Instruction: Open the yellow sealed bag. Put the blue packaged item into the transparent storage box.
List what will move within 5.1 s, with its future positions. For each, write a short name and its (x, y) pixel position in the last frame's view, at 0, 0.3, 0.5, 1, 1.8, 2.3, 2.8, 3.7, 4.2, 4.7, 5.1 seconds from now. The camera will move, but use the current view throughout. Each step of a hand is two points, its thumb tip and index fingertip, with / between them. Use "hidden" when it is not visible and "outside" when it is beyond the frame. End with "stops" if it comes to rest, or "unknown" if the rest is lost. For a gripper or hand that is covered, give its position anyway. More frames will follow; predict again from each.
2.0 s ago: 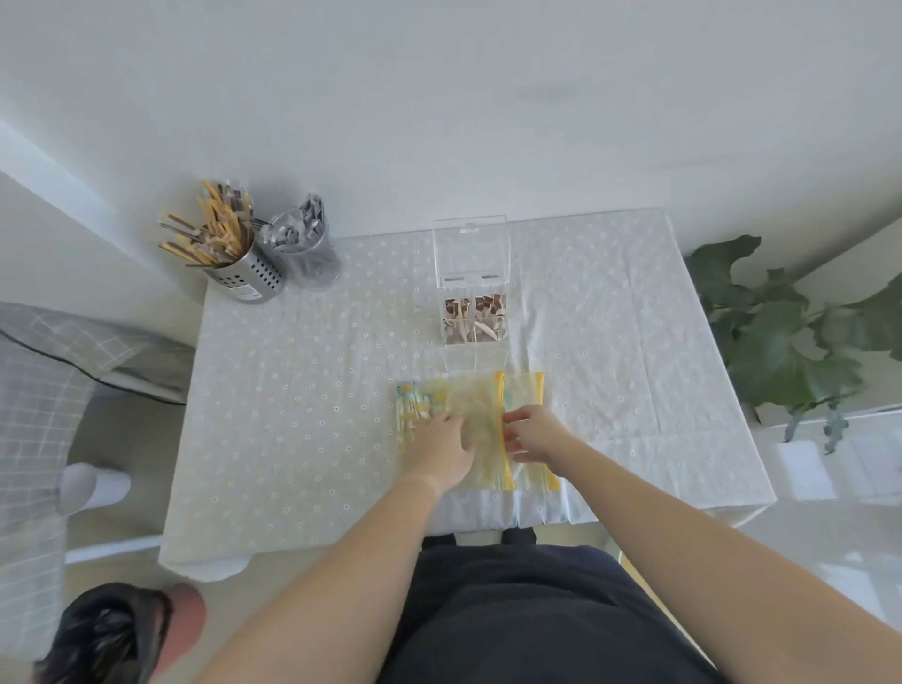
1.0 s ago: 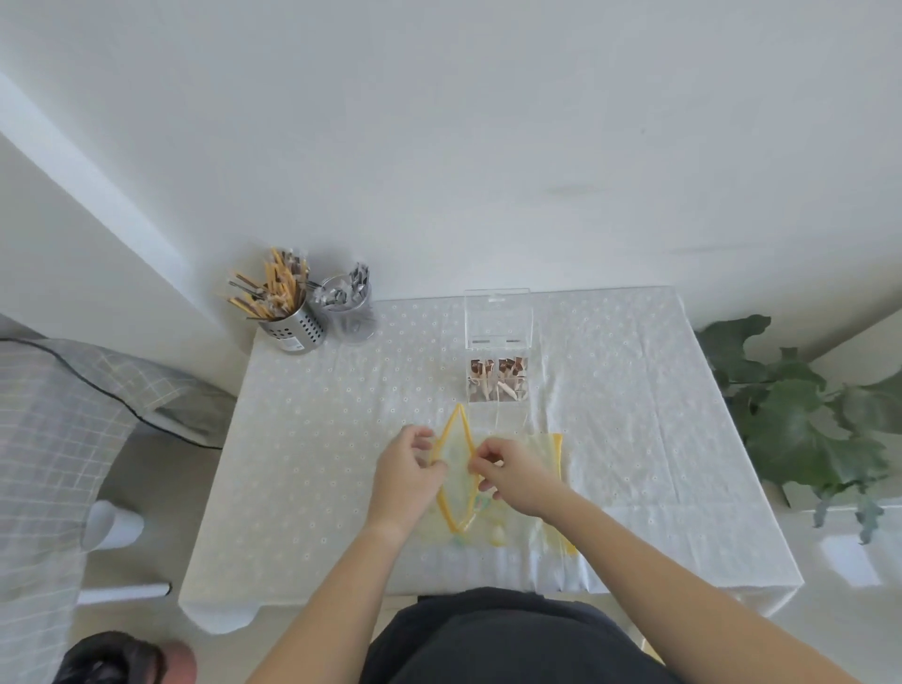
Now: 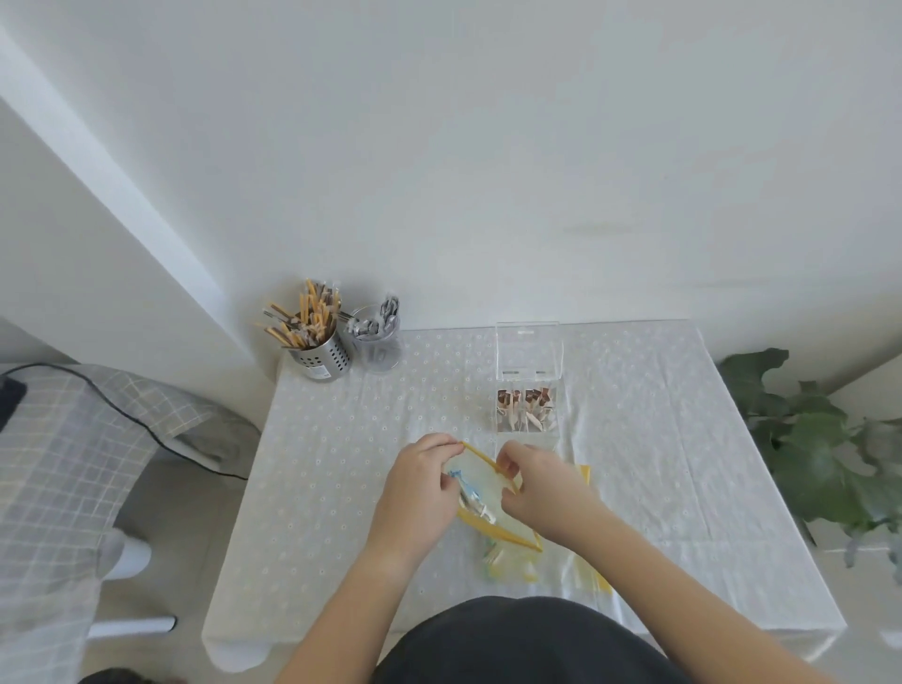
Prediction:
yellow zip bag: (483, 501) (483, 492) (492, 488) (505, 481) (512, 509) (517, 526) (521, 533) (494, 502) (484, 473) (450, 477) (450, 476)
blue and white packets: hidden hidden hidden hidden hidden hidden hidden (490, 493) (539, 440) (536, 401) (507, 418)
left hand: (435, 471)/(461, 442) (438, 473)/(454, 464) (433, 480)/(464, 460) (436, 479)/(466, 441) (470, 503)/(500, 459) (470, 521)/(500, 473) (469, 525)/(504, 478) (453, 507)/(475, 455) (432, 490)/(443, 444) (404, 493)/(413, 456) (405, 493)/(417, 456)
right hand: (508, 487)/(500, 473) (519, 467)/(497, 459) (533, 461)/(508, 453) (566, 470)/(536, 448) (513, 498)/(509, 495) (516, 563)/(492, 544) (497, 517)/(504, 525) (510, 485)/(496, 480) (549, 442)/(542, 435) (549, 404)/(544, 399) (522, 418)/(516, 420)

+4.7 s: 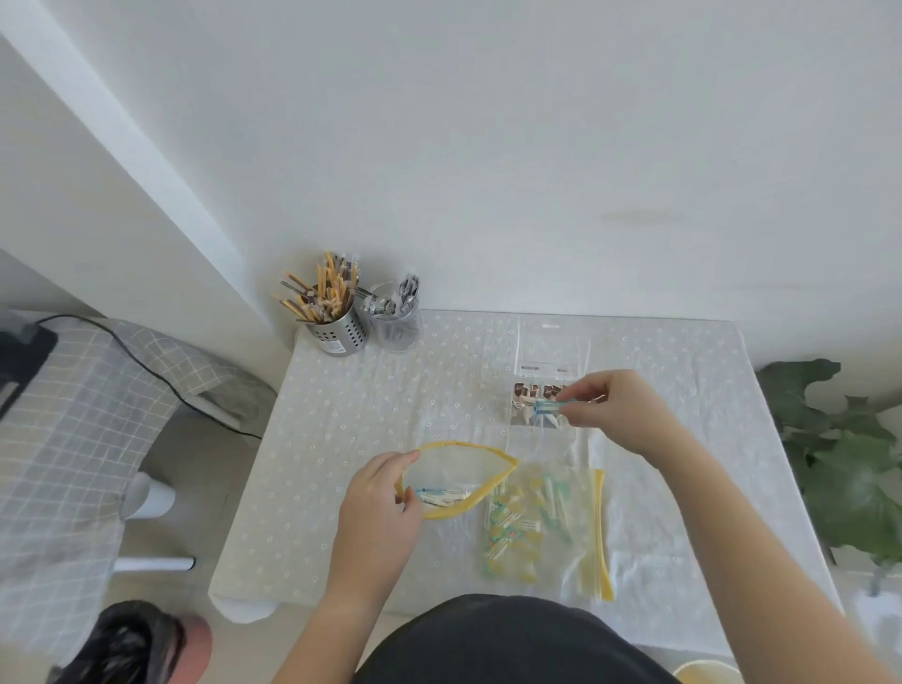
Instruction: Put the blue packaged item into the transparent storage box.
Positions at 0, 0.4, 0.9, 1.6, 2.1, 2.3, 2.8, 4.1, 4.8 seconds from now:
yellow zip bag: (455, 477) (456, 474) (465, 477) (483, 500) (504, 537) (501, 543) (509, 535) (512, 530) (506, 527)
blue and white packets: (554, 406) (521, 416) (534, 419) (538, 439) stops
left hand: (406, 489)/(418, 452) (407, 488)/(423, 451) (418, 487)/(432, 450) (453, 506)/(473, 461) (462, 531)/(496, 491) (463, 534)/(499, 496) (465, 521)/(503, 482) (470, 519)/(505, 478) (461, 513)/(488, 468)
right hand: (567, 411)/(562, 405) (537, 418)/(531, 419) (558, 413)/(542, 410) (501, 480)/(478, 471) (501, 507)/(500, 509) (498, 513)/(501, 521) (507, 510)/(489, 495) (503, 510)/(500, 496) (508, 515)/(510, 525)

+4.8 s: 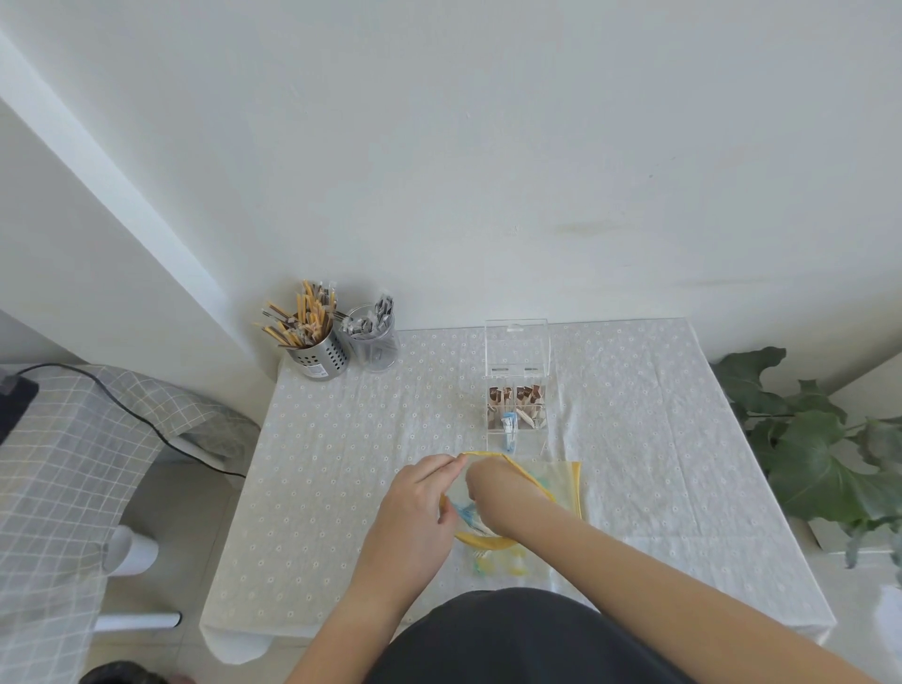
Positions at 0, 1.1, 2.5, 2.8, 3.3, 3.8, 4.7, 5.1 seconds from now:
yellow zip bag: (483, 505) (435, 472) (482, 496) (484, 511) (488, 521) (483, 520) (456, 498) (438, 486)
blue and white packets: hidden hidden hidden hidden hidden (459, 508) (474, 478) (510, 407)
left hand: (441, 497)/(463, 453) (389, 490)/(399, 447) (439, 499)/(463, 453) (443, 517)/(468, 469) (447, 521)/(475, 472) (439, 519)/(463, 469) (413, 509)/(424, 457) (389, 510)/(397, 458)
right hand: (488, 502)/(490, 511) (505, 414)/(504, 420) (476, 487)/(479, 496) (480, 497)/(479, 501) (489, 504)/(493, 516) (482, 502)/(479, 506) (495, 470)/(484, 469) (532, 398)/(522, 399)

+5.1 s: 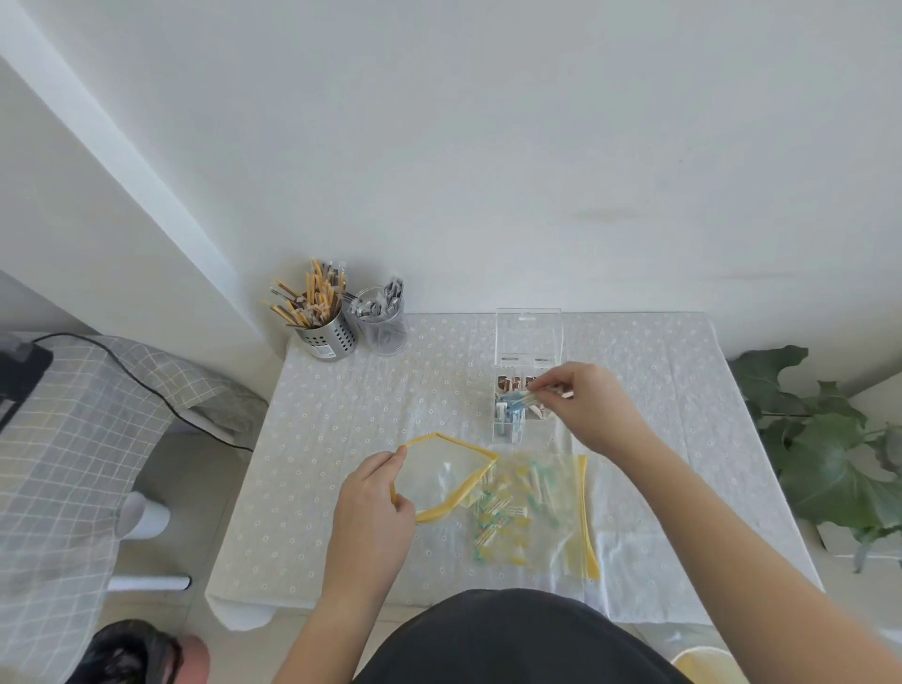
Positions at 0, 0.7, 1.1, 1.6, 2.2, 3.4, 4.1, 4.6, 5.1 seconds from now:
yellow zip bag: (441, 475) (443, 474) (447, 473) (451, 472) (452, 476) (454, 481) stops
blue and white packets: (519, 399) (501, 415) (501, 420) stops
left hand: (391, 498)/(401, 445) (391, 498)/(402, 448) (398, 497)/(406, 447) (402, 497)/(411, 448) (401, 501)/(411, 451) (404, 503)/(415, 455) (410, 501)/(422, 455) stops
right hand: (542, 391)/(531, 392) (526, 388)/(500, 397) (522, 400)/(502, 411) (512, 407)/(501, 403) (516, 403)/(512, 406) (516, 414)/(511, 421) (498, 415)/(496, 412) (508, 409)/(507, 421) (508, 404)/(513, 418)

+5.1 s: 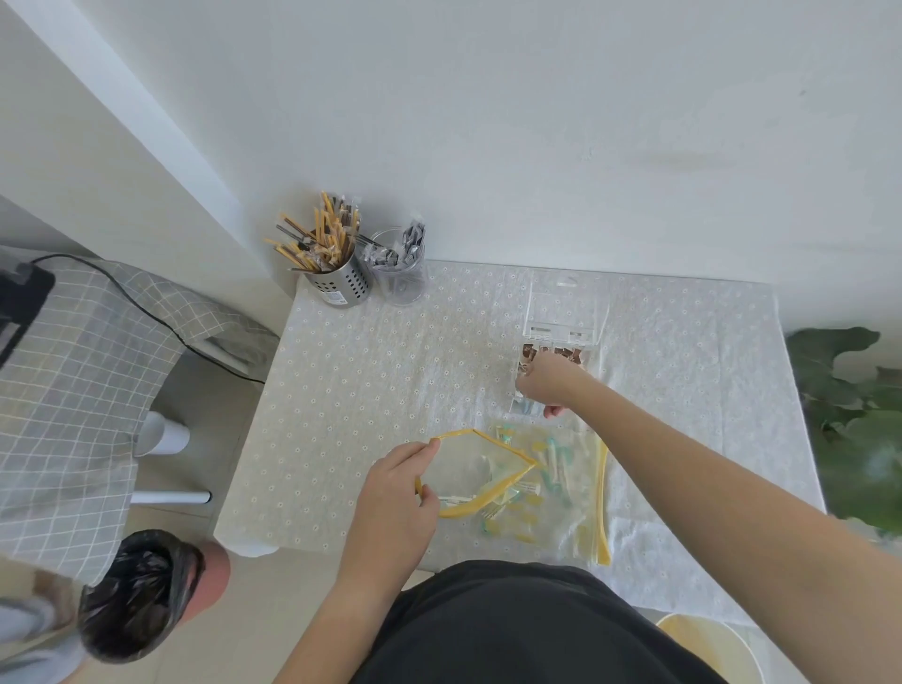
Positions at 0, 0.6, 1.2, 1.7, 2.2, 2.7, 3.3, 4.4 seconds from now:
yellow zip bag: (474, 472) (473, 470) (489, 457) (498, 465) (511, 486) (506, 498) (481, 483) (473, 448)
blue and white packets: (455, 499) (453, 498) (463, 463) (477, 440) (488, 467) (483, 458) (476, 470) (547, 372)
left hand: (420, 488)/(436, 439) (419, 486)/(437, 437) (437, 474)/(451, 422) (451, 478)/(474, 423) (463, 491)/(496, 437) (460, 498)/(488, 448) (442, 487)/(462, 431) (417, 474)/(429, 415)
right hand: (533, 380)/(537, 394) (529, 379)/(526, 378) (536, 405)/(512, 413) (528, 474)/(526, 489) (518, 479)/(517, 480) (493, 455)/(491, 448) (494, 470)/(487, 467) (549, 378)/(543, 372)

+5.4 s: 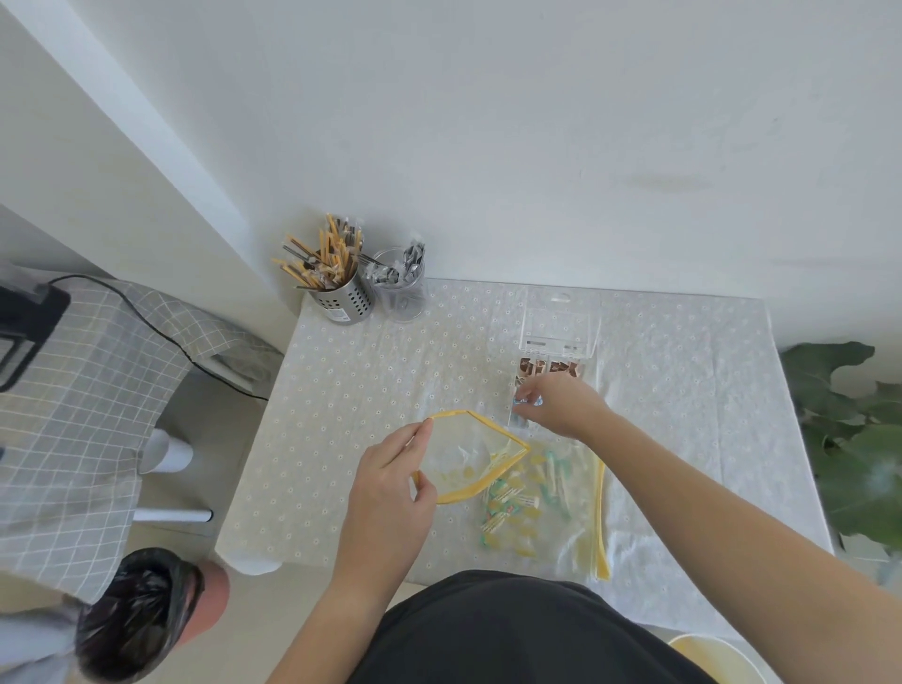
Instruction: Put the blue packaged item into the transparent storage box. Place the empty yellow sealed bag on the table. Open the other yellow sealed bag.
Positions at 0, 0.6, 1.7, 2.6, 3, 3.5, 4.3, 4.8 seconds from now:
yellow zip bag: (468, 456) (465, 463) (527, 447) (680, 447) (679, 421) stops
yellow zip bag: (544, 505) (544, 505) (544, 505) (544, 505) (544, 505) (542, 498) (530, 500) (527, 492)
left hand: (417, 482)/(425, 425) (408, 486)/(420, 431) (467, 454)/(474, 457) (559, 516)/(562, 492) (567, 537)/(552, 481) (568, 534)/(553, 482) (523, 475)/(536, 439) (483, 467)/(505, 477)
right hand: (517, 403)/(517, 401) (519, 382)/(510, 386) (618, 460)/(612, 464) (756, 502)/(758, 504) (723, 478)/(742, 473) (608, 492)/(604, 490) (558, 495)/(553, 503) (574, 490)/(555, 481)

